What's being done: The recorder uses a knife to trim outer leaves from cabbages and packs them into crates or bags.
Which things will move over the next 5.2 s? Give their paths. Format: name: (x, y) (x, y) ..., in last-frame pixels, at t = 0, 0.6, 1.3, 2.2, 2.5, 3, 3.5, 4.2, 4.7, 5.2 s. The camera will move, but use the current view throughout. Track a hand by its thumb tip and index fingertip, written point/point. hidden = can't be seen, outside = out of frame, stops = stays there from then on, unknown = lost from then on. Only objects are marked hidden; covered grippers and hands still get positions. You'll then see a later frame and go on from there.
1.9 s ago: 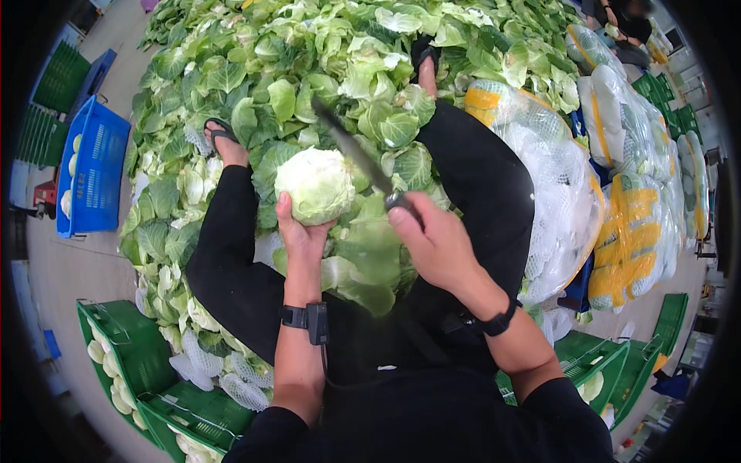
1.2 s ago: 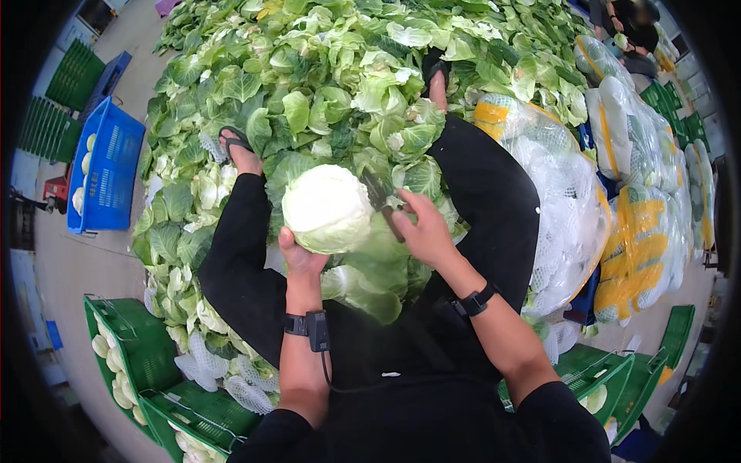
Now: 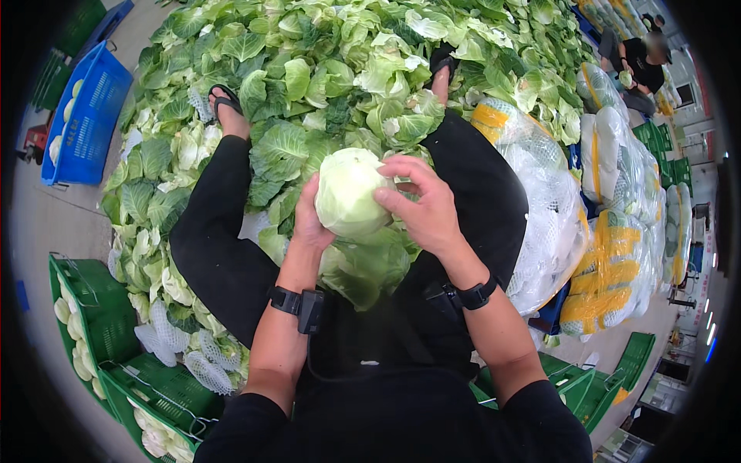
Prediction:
pale green cabbage head: (353, 193) (351, 201) (344, 195) (363, 188) (358, 193) (356, 210) (375, 210) (346, 184) (322, 186) (326, 186)
left hand: (312, 171)/(349, 160) (314, 182)/(337, 159) (320, 195)/(317, 159) (310, 179)/(338, 162) (301, 175)/(337, 157) (300, 184)/(334, 166) (334, 177)/(380, 176) (315, 179)/(322, 159) (288, 183)/(301, 161) (292, 174)/(310, 156)
right hand: (379, 195)/(381, 168) (390, 207)/(391, 200) (378, 205)/(387, 190) (345, 239)/(343, 230) (389, 221)/(385, 206) (380, 233)/(391, 217) (411, 233)/(425, 223) (372, 217)/(377, 173) (367, 218)/(371, 200) (371, 210)/(376, 200)

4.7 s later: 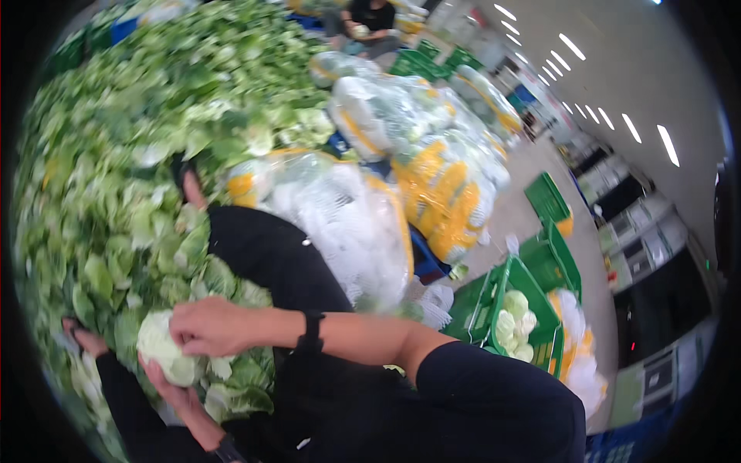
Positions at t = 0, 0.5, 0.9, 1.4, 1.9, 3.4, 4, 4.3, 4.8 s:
pale green cabbage head: (169, 346) (172, 343) (169, 342) (197, 334) (182, 330) (186, 322) (172, 333) (173, 328) (185, 337)
left hand: (147, 363)/(143, 338) (145, 354)/(147, 329) (147, 344)/(153, 323) (180, 346)/(171, 336) (172, 331)/(156, 321) (155, 330)/(172, 307) (140, 347)/(158, 311) (144, 346)/(160, 310) (147, 355)/(163, 323)
right hand: (194, 353)/(185, 339) (192, 345)/(189, 336) (195, 343)/(195, 337) (214, 338)/(209, 333) (204, 304)/(205, 298) (203, 317)/(200, 317) (249, 359)/(234, 352) (197, 340)/(180, 309) (203, 317)/(199, 306)

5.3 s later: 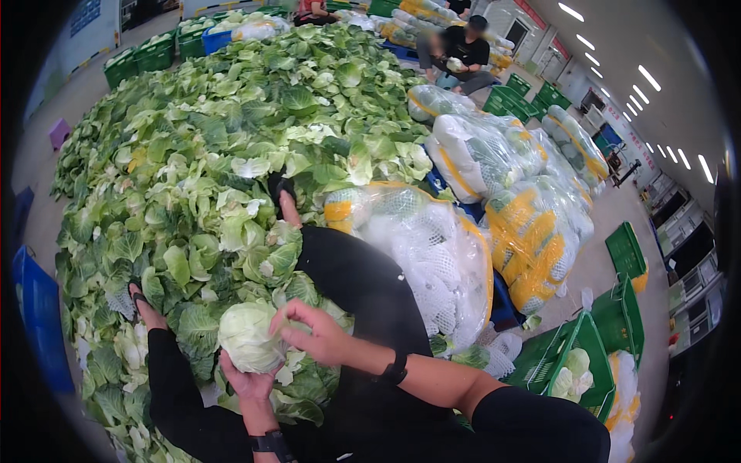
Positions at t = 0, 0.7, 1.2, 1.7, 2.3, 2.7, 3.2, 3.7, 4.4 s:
pale green cabbage head: (252, 337) (263, 332) (265, 323) (248, 323) (256, 322) (244, 333) (251, 332) (246, 334) (248, 343)
left hand: (218, 349)/(241, 323) (232, 338)/(241, 316) (241, 326)/(244, 313) (228, 330)/(227, 317) (243, 328)/(234, 316) (223, 343)/(223, 328) (236, 337)/(226, 328) (209, 341)/(235, 317) (210, 343)/(236, 321)
right hand: (284, 345)/(272, 328) (284, 335)/(279, 316) (294, 332)/(286, 320) (289, 325)/(276, 303) (282, 328)/(282, 317) (278, 343)/(279, 339) (271, 343)/(265, 331) (311, 357)/(299, 349) (286, 367)/(279, 349)

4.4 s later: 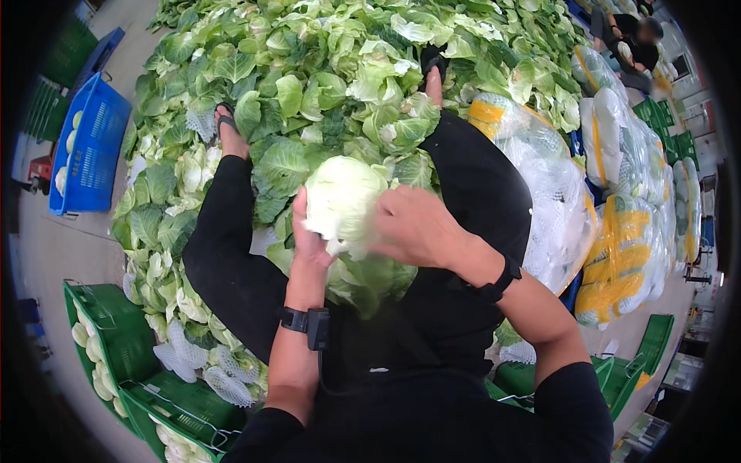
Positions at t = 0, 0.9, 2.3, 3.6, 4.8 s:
pale green cabbage head: (345, 203) (338, 215) (348, 214) (320, 207) (310, 200)
left hand: (300, 187)/(342, 174) (315, 198)/(345, 180) (311, 197)/(364, 187) (277, 200)/(313, 173) (288, 198)/(318, 177)
right hand: (380, 247)/(386, 224) (366, 223)/(362, 187) (401, 195)/(395, 179) (347, 225)/(360, 196) (352, 241)/(349, 223)

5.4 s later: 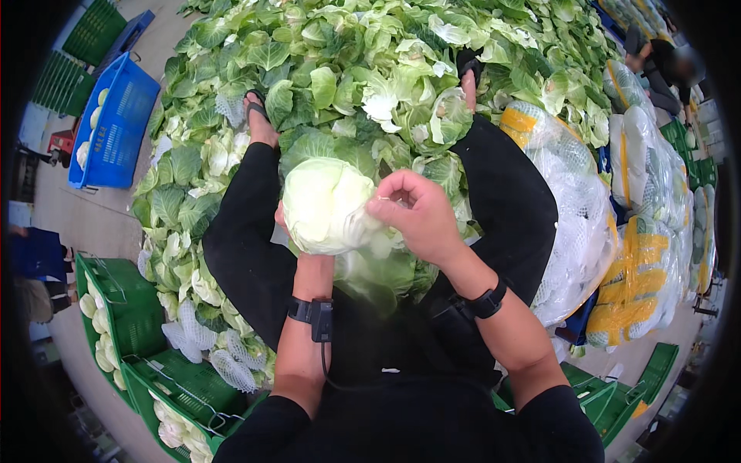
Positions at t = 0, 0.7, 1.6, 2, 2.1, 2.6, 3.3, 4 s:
pale green cabbage head: (329, 206) (334, 201) (322, 195) (344, 190) (351, 183) (347, 188) (352, 189) (349, 183)
left hand: (280, 197)/(312, 169) (289, 207)/(324, 167) (286, 194)/(319, 170) (296, 190)/(327, 162) (303, 187)/(330, 162) (306, 200)/(321, 161) (312, 201)/(324, 161) (302, 196)/(330, 159)
right hand: (370, 211)/(376, 196) (373, 189)/(376, 173) (383, 258)/(382, 252) (360, 225)/(357, 201) (359, 306)/(341, 300) (379, 207)/(388, 183) (389, 207)/(393, 200) (386, 210)/(391, 186)

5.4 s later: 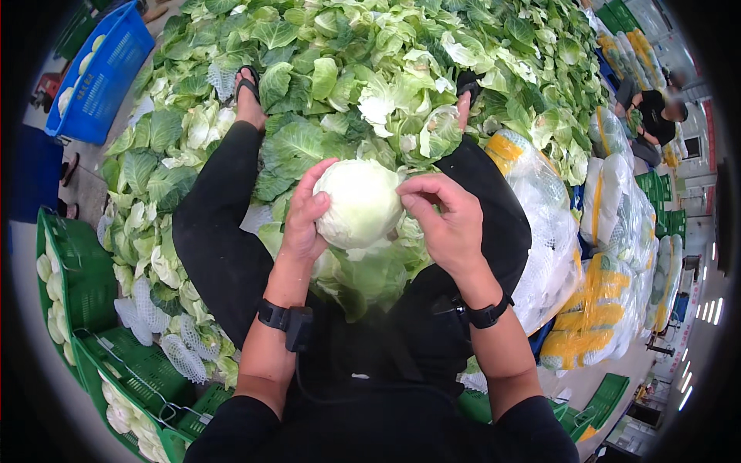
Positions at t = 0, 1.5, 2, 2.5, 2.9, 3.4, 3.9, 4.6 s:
pale green cabbage head: (357, 204) (347, 182) (337, 178) (328, 176) (329, 173) (330, 177) (344, 179) (342, 194)
left hand: (323, 195)/(335, 160) (318, 171)/(336, 162) (316, 173)/(317, 170) (309, 170)/(321, 164) (328, 177)/(295, 168) (306, 172)/(305, 163) (298, 184)/(313, 142) (338, 206)/(317, 148)
right hand: (407, 202)/(407, 188) (356, 245)/(374, 237) (342, 229)/(363, 193) (351, 221)/(364, 200) (349, 204)/(358, 194) (351, 241)/(351, 231) (369, 206)/(353, 181) (359, 224)/(356, 187)

